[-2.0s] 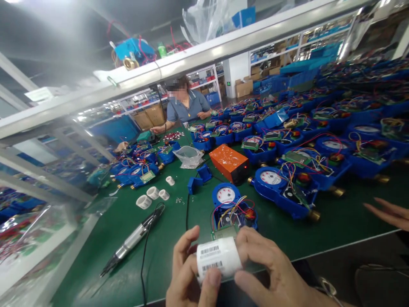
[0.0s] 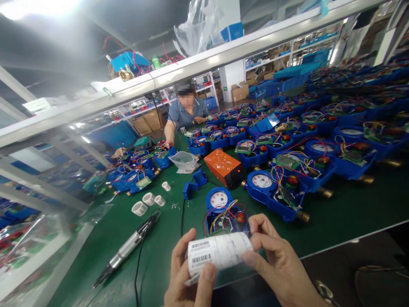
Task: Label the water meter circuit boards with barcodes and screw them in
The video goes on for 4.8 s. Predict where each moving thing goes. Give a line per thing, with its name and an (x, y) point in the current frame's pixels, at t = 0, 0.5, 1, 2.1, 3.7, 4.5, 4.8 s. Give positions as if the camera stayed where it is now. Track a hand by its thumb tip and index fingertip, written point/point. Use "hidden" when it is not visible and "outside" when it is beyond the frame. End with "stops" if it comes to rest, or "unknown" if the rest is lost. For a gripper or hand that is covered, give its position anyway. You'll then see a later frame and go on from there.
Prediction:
white barcode label roll: (210, 255) (203, 252) (202, 259) (195, 263) (193, 261) (197, 263) (189, 262)
left hand: (211, 260)/(212, 257) (199, 255)/(201, 253) (203, 262)/(203, 258) (194, 259)/(186, 243) unknown
right hand: (244, 248)/(254, 265) (249, 240)/(259, 258) (250, 241)/(257, 259) (245, 246)/(255, 262) (248, 246)/(253, 261) (246, 247)/(256, 263) (249, 241)/(257, 258)

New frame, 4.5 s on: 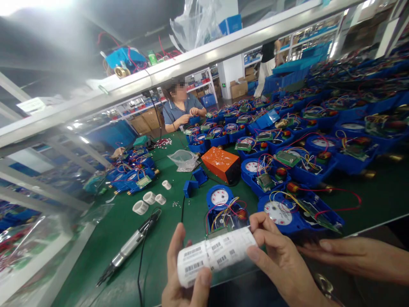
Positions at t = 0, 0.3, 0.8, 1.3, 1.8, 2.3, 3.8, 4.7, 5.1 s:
white barcode label roll: (199, 261) (190, 262) (194, 259) (199, 262) (204, 272) (207, 277) (172, 186) stops
small white barcode sticker: hidden hidden hidden hidden hidden hidden (215, 188) (209, 218) (191, 187)
green circuit board with display: (219, 232) (219, 232) (219, 232) (219, 232) (219, 232) (219, 232) (219, 232) (219, 237) (210, 210)
left hand: (202, 258)/(186, 236) (197, 252)/(178, 234) (202, 250)/(183, 231) (214, 259)/(207, 241) (223, 264)/(190, 231) (222, 269)/(223, 273) (186, 182)/(188, 181) (210, 243)/(203, 226) (206, 208)/(191, 191)
right hand: (248, 243)/(258, 259) (251, 238)/(259, 255) (249, 236)/(258, 252) (244, 249)/(247, 255) (250, 254)/(247, 236) (242, 254)/(241, 255) (228, 182)/(222, 188) (251, 204)/(242, 197) (251, 208)/(243, 201)

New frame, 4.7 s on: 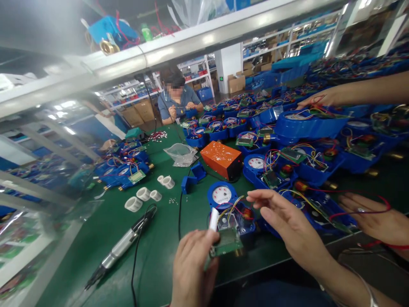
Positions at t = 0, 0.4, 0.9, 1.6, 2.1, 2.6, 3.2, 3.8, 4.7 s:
small white barcode sticker: (213, 219) (193, 185) (193, 184) (194, 200) (183, 207) (173, 201) (188, 205) (204, 209) (206, 208)
blue water meter: (229, 213) (229, 213) (229, 213) (229, 213) (229, 213) (221, 215) (211, 203) (205, 202) (207, 201)
green circuit board with display: (226, 241) (214, 210) (213, 210) (209, 219) (214, 235) (201, 222) (194, 206) (189, 196) (190, 195)
left hand: (215, 247)/(207, 229) (210, 209)/(192, 188) (210, 208)/(193, 188) (204, 218)/(190, 204) (216, 249)/(186, 214) (218, 233)/(180, 206) (192, 225)/(160, 204) (196, 210)/(197, 210) (199, 207)/(200, 208)
right hand: (262, 204)/(251, 197) (263, 209)/(253, 201) (264, 209)/(255, 198) (258, 207)/(252, 193) (254, 238)/(239, 189) (240, 227)/(228, 191) (221, 199)/(216, 200) (217, 192)/(211, 193) (217, 193)/(211, 193)

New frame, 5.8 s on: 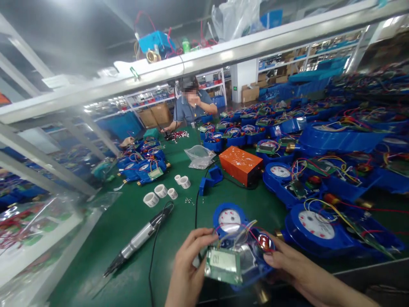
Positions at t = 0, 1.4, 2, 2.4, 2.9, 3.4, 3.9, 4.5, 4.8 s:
blue water meter: (240, 245) (208, 253) (213, 259) stops
green circuit board with display: (224, 264) (195, 208) (211, 206) (203, 204) (196, 207) (212, 208) (219, 215) stops
blue plastic board holder: (206, 185) (206, 185) (206, 185) (208, 182) (212, 183) (225, 202) (224, 199) (214, 202) (216, 202)
left hand: (210, 253)/(216, 240) (189, 216)/(192, 213) (207, 229)/(213, 226) (202, 228)/(207, 229) (199, 227)/(201, 227) (211, 233)/(218, 214) (217, 240)/(229, 222) (219, 241)/(226, 224) (215, 236)/(224, 216)
right hand: (264, 254)/(249, 235) (185, 203)/(188, 205) (210, 208)/(200, 195) (209, 180)/(208, 173) (213, 181)/(215, 180) (220, 196)/(221, 190) (218, 192)/(218, 190) (209, 200)/(210, 196) (211, 196)/(213, 193)

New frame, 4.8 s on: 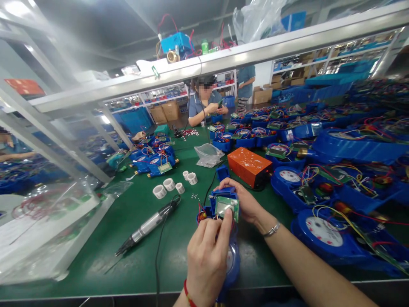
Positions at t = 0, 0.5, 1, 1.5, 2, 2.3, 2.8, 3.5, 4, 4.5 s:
blue water meter: (229, 248) (229, 248) (229, 248) (229, 248) (229, 248) (229, 248) (229, 248) (229, 248) (233, 232) hidden
green circuit board with display: (227, 208) (231, 206) (238, 208) (241, 210) (244, 208) (244, 208) (244, 205) (238, 196) (234, 198) (230, 200)
blue plastic board holder: (224, 198) (232, 197) (236, 197) (240, 200) (243, 200) (243, 199) (243, 197) (235, 187) (233, 190) (228, 193)
left hand: (222, 228)/(231, 211) (224, 225)/(232, 207) (242, 226)/(247, 212) (243, 230)/(250, 216) (247, 228)/(254, 215) (245, 227)/(253, 213) (247, 228)/(254, 215) (231, 201)/(230, 198) (224, 232)/(213, 210) unknown
right hand: (220, 192)/(221, 190) (227, 192)/(228, 187) (248, 194)/(243, 184) (254, 193)/(251, 190) (257, 195)/(254, 193) (258, 195)/(255, 196) (251, 202)/(247, 185) (237, 197)/(236, 176) (234, 196)/(239, 180) (229, 197)/(238, 181)

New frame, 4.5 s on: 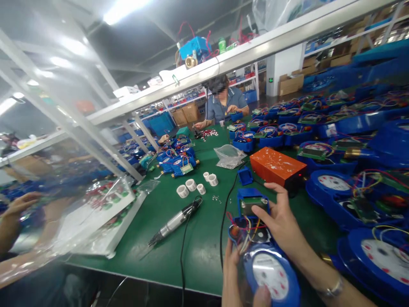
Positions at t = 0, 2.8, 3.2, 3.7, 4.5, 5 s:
green circuit board with display: (254, 207) (254, 218) (254, 216) (254, 214) (257, 218) (256, 218)
silver electric screwdriver: (175, 222) (182, 185) (198, 181) (160, 213) (177, 255) (181, 250)
right hand: (253, 204)/(264, 186) (261, 224)/(248, 220) (258, 227)/(247, 224) (253, 225)/(245, 223) (253, 228)/(252, 234) (253, 230)/(251, 236)

